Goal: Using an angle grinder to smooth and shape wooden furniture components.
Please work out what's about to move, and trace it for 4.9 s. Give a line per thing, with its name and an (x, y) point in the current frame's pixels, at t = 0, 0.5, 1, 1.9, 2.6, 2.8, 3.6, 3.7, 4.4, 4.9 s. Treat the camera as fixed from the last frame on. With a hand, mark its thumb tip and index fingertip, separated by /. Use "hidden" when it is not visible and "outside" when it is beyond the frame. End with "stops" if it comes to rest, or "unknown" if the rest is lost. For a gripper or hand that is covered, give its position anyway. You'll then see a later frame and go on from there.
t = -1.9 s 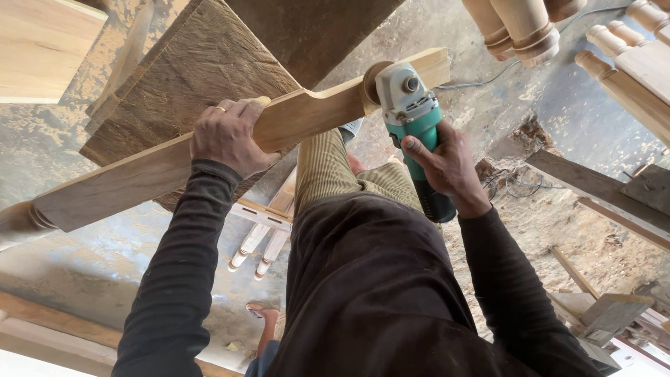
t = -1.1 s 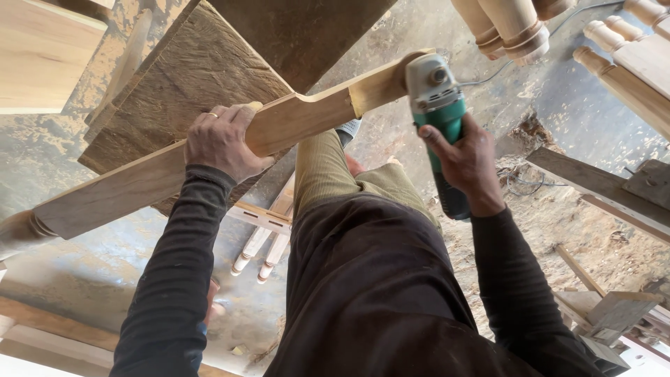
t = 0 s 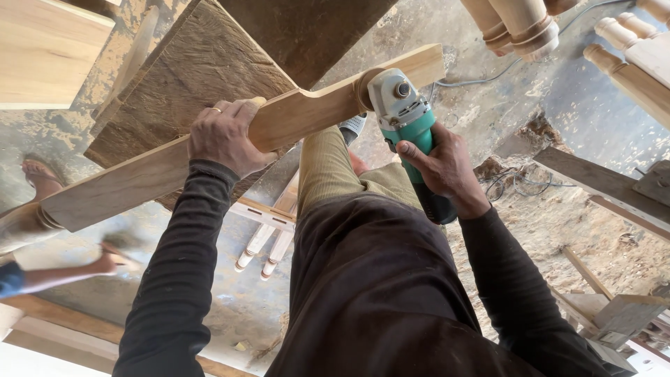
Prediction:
green angle grinder: (414, 138) (425, 133) (450, 126) (411, 141) (465, 128) (438, 138) (415, 143) (421, 142) (425, 142) (433, 142)
right hand: (397, 146)/(407, 130) (404, 139)/(420, 125) (438, 126)/(443, 123) (393, 150)/(407, 133) (451, 126)/(457, 124) (430, 144)/(431, 136) (395, 151)/(411, 130) (402, 150)/(418, 132) (408, 147)/(421, 134) (417, 147)/(429, 133)

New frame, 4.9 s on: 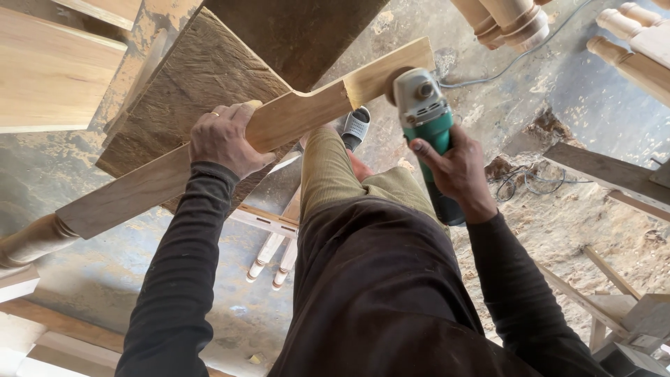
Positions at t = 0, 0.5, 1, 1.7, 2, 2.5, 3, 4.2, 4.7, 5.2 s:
green angle grinder: (429, 140) (428, 139) (442, 131) (404, 145) (414, 141) (412, 140) (403, 142) (401, 137) (403, 136) (445, 120)
right hand: (413, 145)/(426, 132) (409, 143)/(425, 128) (421, 132)/(438, 125) (389, 154)/(401, 137) (395, 148)/(413, 132) (399, 145)/(408, 132) (387, 148)/(396, 133) (386, 142)/(396, 130) (384, 142)/(399, 128) (425, 119)/(440, 116)

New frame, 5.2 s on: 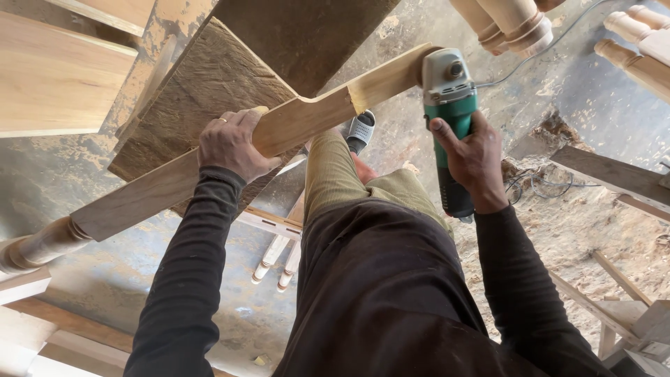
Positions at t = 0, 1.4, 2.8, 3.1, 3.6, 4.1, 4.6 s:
green angle grinder: (451, 124) (465, 129) (435, 153) (434, 154) (434, 147) (434, 147) (443, 136)
long wooden leg with turned end: (202, 169) (223, 156) (236, 170) (238, 177) (234, 177) stops
left hand: (279, 159)/(259, 115) (270, 155)/(259, 99) (319, 148)/(297, 104) (317, 148)/(293, 105) (326, 151)/(290, 111) (319, 155)/(292, 108) (323, 156)/(289, 110)
right hand: (431, 123)/(447, 120) (447, 127)/(464, 129) (421, 156)/(426, 142) (421, 156)/(429, 142) (419, 153)/(427, 139) (415, 153)/(427, 130) (425, 142)/(438, 125)

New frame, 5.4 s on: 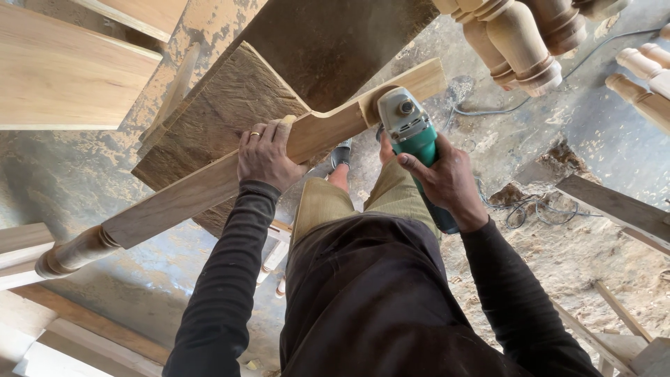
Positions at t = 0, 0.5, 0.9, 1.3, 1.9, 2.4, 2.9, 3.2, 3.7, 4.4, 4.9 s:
green angle grinder: (417, 153) (428, 144) (414, 146) (412, 146) (412, 144) (411, 144) (417, 141) (412, 143) (423, 139) (425, 145) (534, 173)
left hand: (313, 160)/(290, 117) (320, 161)/(289, 116) (320, 160)/(288, 118) (312, 159)/(289, 119) (313, 161)/(291, 119) (316, 161)/(291, 119) (313, 162)/(291, 119) (313, 162)/(291, 121) (313, 163)/(291, 119) (308, 159)/(289, 117) (311, 143)/(292, 97)
right hand: (398, 159)/(417, 139) (416, 145)/(427, 137) (398, 151)/(408, 136) (394, 152)/(406, 134) (392, 151)/(410, 131) (396, 149)/(407, 136) (398, 147)/(414, 135) (399, 148)/(410, 136) (404, 143)/(420, 129) (409, 151)/(424, 135) (529, 157)/(526, 163)

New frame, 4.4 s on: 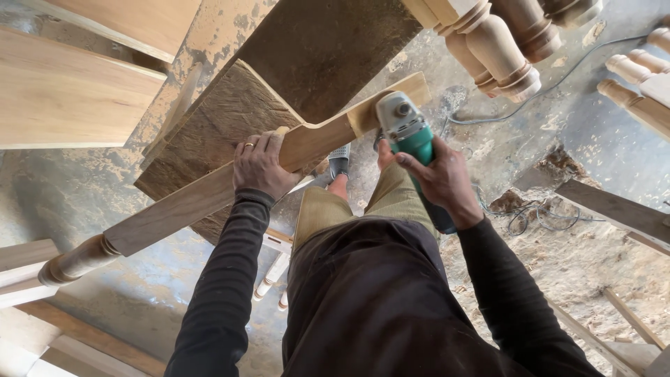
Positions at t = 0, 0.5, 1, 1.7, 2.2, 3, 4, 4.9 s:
green angle grinder: (415, 153) (521, 178) (482, 156) (347, 177) (377, 144) (285, 204) (391, 132) (305, 193)
left hand: (303, 168)/(283, 129) (305, 153)/(286, 109) (450, 174)/(425, 157) (358, 164)/(351, 157) (399, 141)/(396, 133) (306, 203)/(305, 194) (422, 139)/(424, 133) (298, 211)/(304, 197)
right hand: (399, 159)/(414, 144) (516, 162)/(513, 169) (466, 172)/(483, 152) (387, 225)/(383, 199) (396, 176)/(389, 179) (314, 235)/(320, 211) (393, 174)/(402, 181) (331, 216)/(344, 197)

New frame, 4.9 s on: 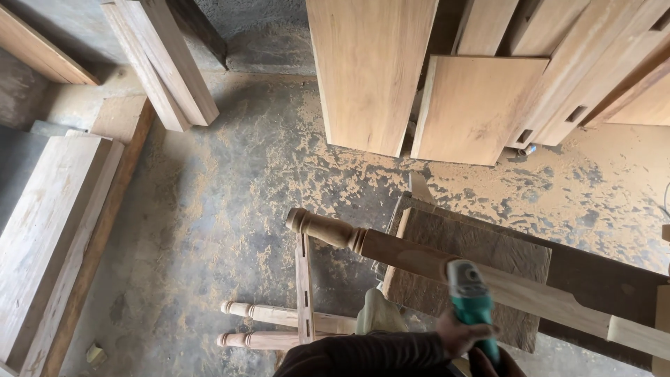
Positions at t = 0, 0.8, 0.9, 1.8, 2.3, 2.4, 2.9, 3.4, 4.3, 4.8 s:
green angle grinder: (473, 309) (460, 311) (469, 312) (554, 334) (527, 322) (529, 322) (554, 345) outside outside outside
long wooden leg with turned end: (482, 283) (482, 283) (482, 283) (482, 283) (482, 283) (482, 283) (482, 283) (415, 256) (460, 277) (454, 276)
left hand: (494, 330)/(486, 317) (486, 330)/(476, 313) (495, 330)/(483, 311) (579, 362)/(560, 345) (550, 343)/(538, 331) (551, 342)/(540, 332) outside/(545, 348) (427, 264)/(434, 241) (469, 301)/(481, 272) (465, 299)/(481, 272)
right hand: (466, 339)/(473, 333) (470, 354)/(482, 328) (475, 353)/(485, 338) (543, 366)/(536, 365) (531, 366)/(533, 354) (536, 366)/(537, 354) (545, 350)/(540, 335) outside/(599, 370) outside outside/(560, 370)

